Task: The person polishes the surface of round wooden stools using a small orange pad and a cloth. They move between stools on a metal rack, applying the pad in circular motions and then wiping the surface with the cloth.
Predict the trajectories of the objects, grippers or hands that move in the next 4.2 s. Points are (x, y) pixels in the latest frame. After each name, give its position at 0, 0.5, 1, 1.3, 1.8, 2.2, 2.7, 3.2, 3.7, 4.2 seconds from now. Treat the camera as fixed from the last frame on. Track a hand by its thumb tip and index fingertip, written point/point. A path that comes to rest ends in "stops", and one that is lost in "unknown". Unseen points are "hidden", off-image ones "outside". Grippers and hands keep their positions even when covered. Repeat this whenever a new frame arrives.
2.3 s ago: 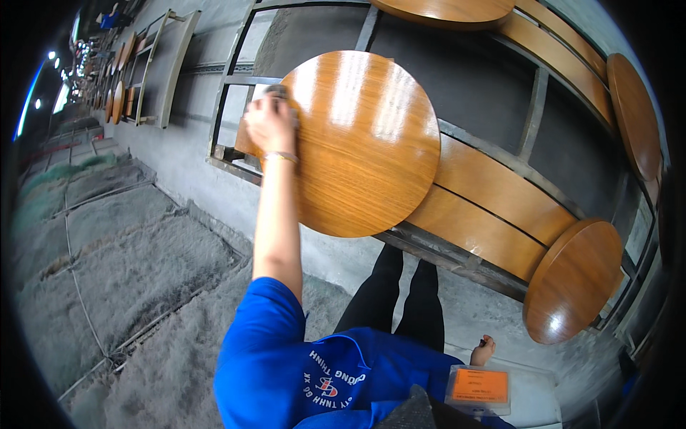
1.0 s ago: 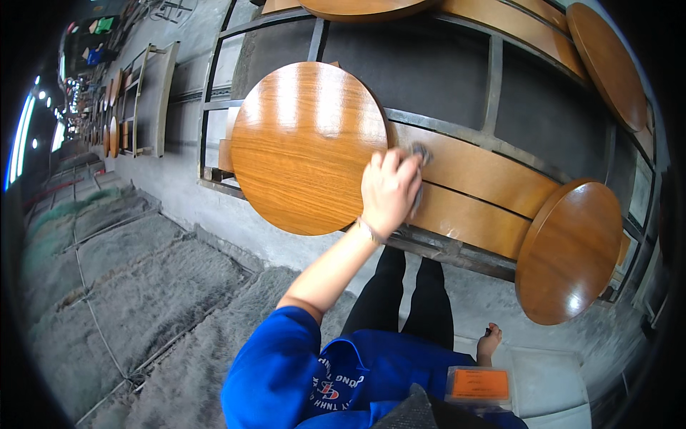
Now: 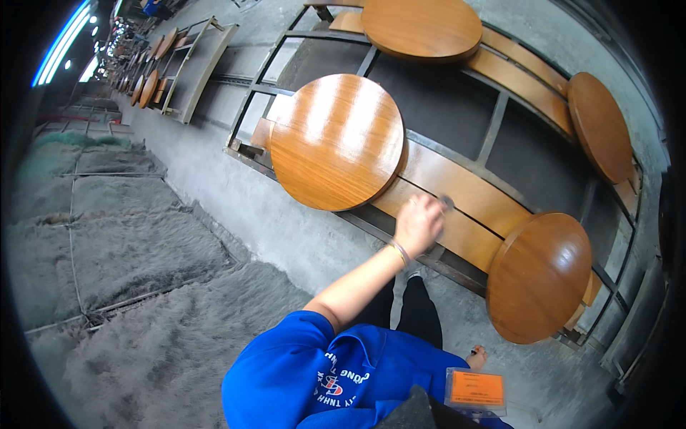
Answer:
dark crumpled cloth: (443, 206) (454, 293) (437, 305) (473, 326) (564, 365) (582, 354) hidden hidden hidden hidden
small orange pad: (475, 351) hidden hidden hidden hidden hidden hidden hidden outside hidden
left hand: (437, 218)/(440, 211) (461, 292)/(466, 283) (439, 293)/(452, 292) (480, 321)/(488, 318) (578, 363)/(577, 360) (591, 349)/(591, 350) unknown
right hand: (474, 357)/(475, 348) (465, 357)/(466, 353) (439, 383)/(440, 380) (421, 391)/(422, 388) (417, 390)/(417, 388) (445, 394)/(445, 393) (480, 422)/(480, 420) (503, 428)/(502, 427) outside/(554, 428) unknown

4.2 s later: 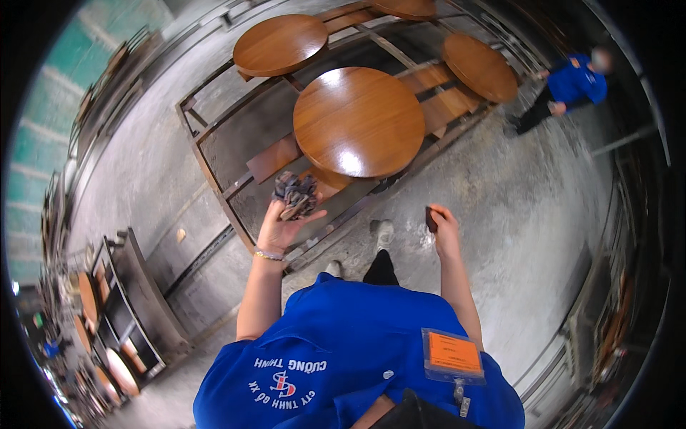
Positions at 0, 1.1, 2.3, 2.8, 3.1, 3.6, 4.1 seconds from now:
dark crumpled cloth: (296, 195) (295, 263) (277, 244) (272, 248) (263, 227) (261, 218) (248, 226)
small orange pad: (431, 220) (319, 102) hidden hidden hidden hidden hidden
left hand: (287, 200)/(295, 178) (291, 266)/(289, 259) (276, 246)/(269, 238) (266, 248)/(263, 241) (258, 231)/(257, 225) (254, 221)/(255, 216) (240, 226)/(243, 220)
right hand: (431, 213)/(429, 207) (321, 99)/(321, 94) (327, 85)/(323, 82) (355, 86)/(353, 84) (312, 124)/(309, 124) (302, 141)/(299, 140) (361, 121)/(358, 119)

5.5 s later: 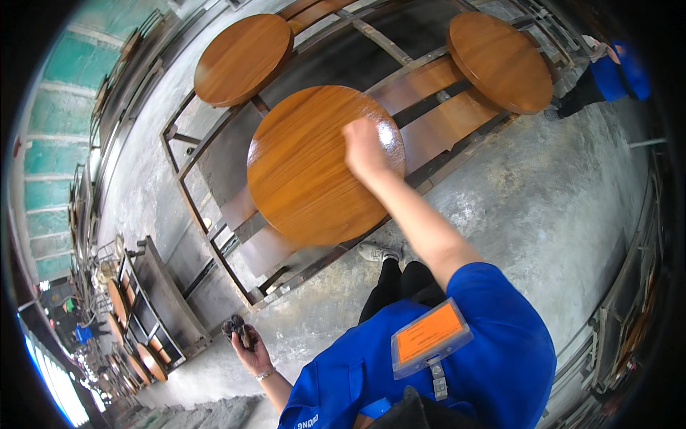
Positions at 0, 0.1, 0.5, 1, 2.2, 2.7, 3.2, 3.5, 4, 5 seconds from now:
dark crumpled cloth: (237, 330) (239, 343) (265, 335) (249, 297) (213, 280) (212, 289) (213, 295) (211, 306) (243, 236) (242, 168)
small orange pad: hidden (372, 124) hidden hidden hidden hidden (264, 197) (366, 130) (347, 98) (550, 131)
left hand: (231, 336)/(231, 326) (233, 346)/(233, 336) (260, 342)/(258, 332) (242, 303)/(245, 292) (207, 286)/(211, 276) (207, 294)/(209, 284) (210, 300)/(209, 290) (210, 307)/(207, 298) (246, 232)/(229, 226) (253, 163)/(238, 162)
right hand: (349, 137)/(349, 139) (368, 132)/(367, 128) (339, 175)/(337, 172) (297, 226)/(296, 224) (314, 224)/(311, 220) (306, 211)/(300, 207) (276, 197)/(270, 195) (361, 138)/(358, 131) (350, 103)/(346, 97) (544, 131)/(549, 128)

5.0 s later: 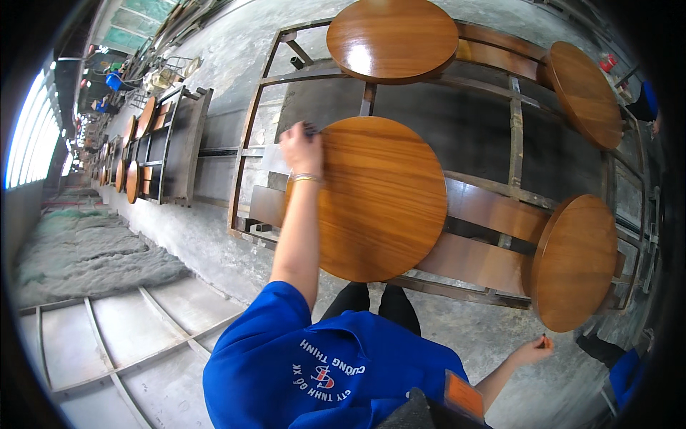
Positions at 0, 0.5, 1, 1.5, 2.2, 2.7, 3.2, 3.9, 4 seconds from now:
dark crumpled cloth: (308, 132) (322, 120) (305, 124) (347, 167) (303, 205) (393, 241) (411, 255) (397, 254) (324, 239)
small orange pad: (547, 342) (539, 376) (529, 377) (540, 352) (549, 352) hidden hidden hidden hidden
left hand: (319, 136)/(308, 124) (335, 126)/(327, 113) (321, 130)/(309, 121) (351, 175)/(348, 163) (313, 209)/(306, 196) (383, 251)/(385, 237) (404, 269)/(409, 256) (386, 265)/(390, 253) (333, 244)/(329, 231)
right hand: (544, 337)/(549, 339) (541, 373)/(541, 378) (532, 374)/(532, 379) (540, 350)/(543, 354) (547, 349)/(549, 352) (546, 347)/(550, 350) (551, 345)/(551, 346) (534, 364)/(537, 367) (533, 371)/(536, 373)

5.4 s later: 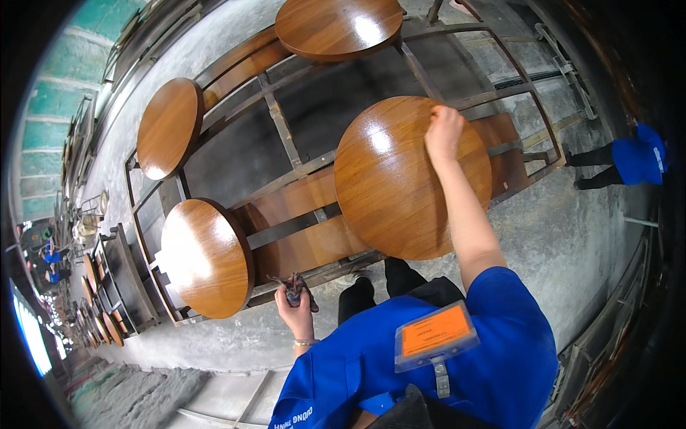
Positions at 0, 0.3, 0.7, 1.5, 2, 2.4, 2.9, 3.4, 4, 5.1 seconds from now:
dark crumpled cloth: (295, 291) (306, 281) (295, 285) (291, 274) (289, 260) (279, 264) (273, 262) (273, 241) (274, 228) (280, 225)
small orange pad: (434, 110) (321, 154) (370, 101) (351, 140) (339, 166) (401, 151) (469, 139) hidden hidden (421, 223)
left hand: (302, 290)/(288, 285) (312, 282)/(298, 276) (302, 285)/(287, 279) (298, 275)/(284, 267) (296, 263)/(283, 254) (288, 264)/(275, 254) (280, 260)/(268, 249) (279, 237)/(267, 225) (277, 224)/(264, 212) (283, 220)/(269, 211)
right hand: (426, 117)/(426, 111) (338, 149)/(332, 146) (376, 105)/(370, 103) (389, 130)/(382, 129) (342, 175)/(338, 174) (415, 150)/(409, 146) (462, 145)/(459, 138) (428, 169)/(424, 165) (420, 194)/(417, 189) (418, 239)/(414, 233)

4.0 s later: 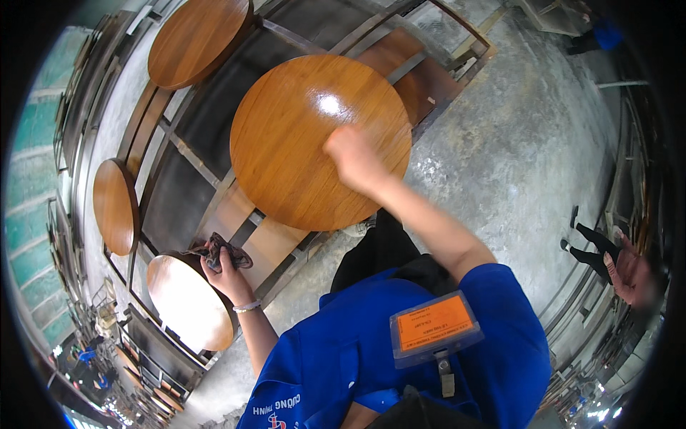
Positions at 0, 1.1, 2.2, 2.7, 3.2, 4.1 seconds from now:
dark crumpled cloth: (222, 253) (227, 247) (257, 182) (250, 198) (288, 101) (256, 105)
small orange pad: hidden (355, 185) (502, 64) (533, 37) (531, 38) (550, 54)
left hand: (221, 249)/(209, 243) (226, 242)/(213, 240) (266, 170)/(245, 181) (255, 184)/(240, 189) (294, 105)/(280, 101) (264, 104)/(253, 109)
right hand: (340, 156)/(334, 153) (359, 203)/(352, 198) (497, 62)/(500, 59) (526, 35)/(530, 35) (527, 37)/(531, 36) (545, 52)/(548, 51)

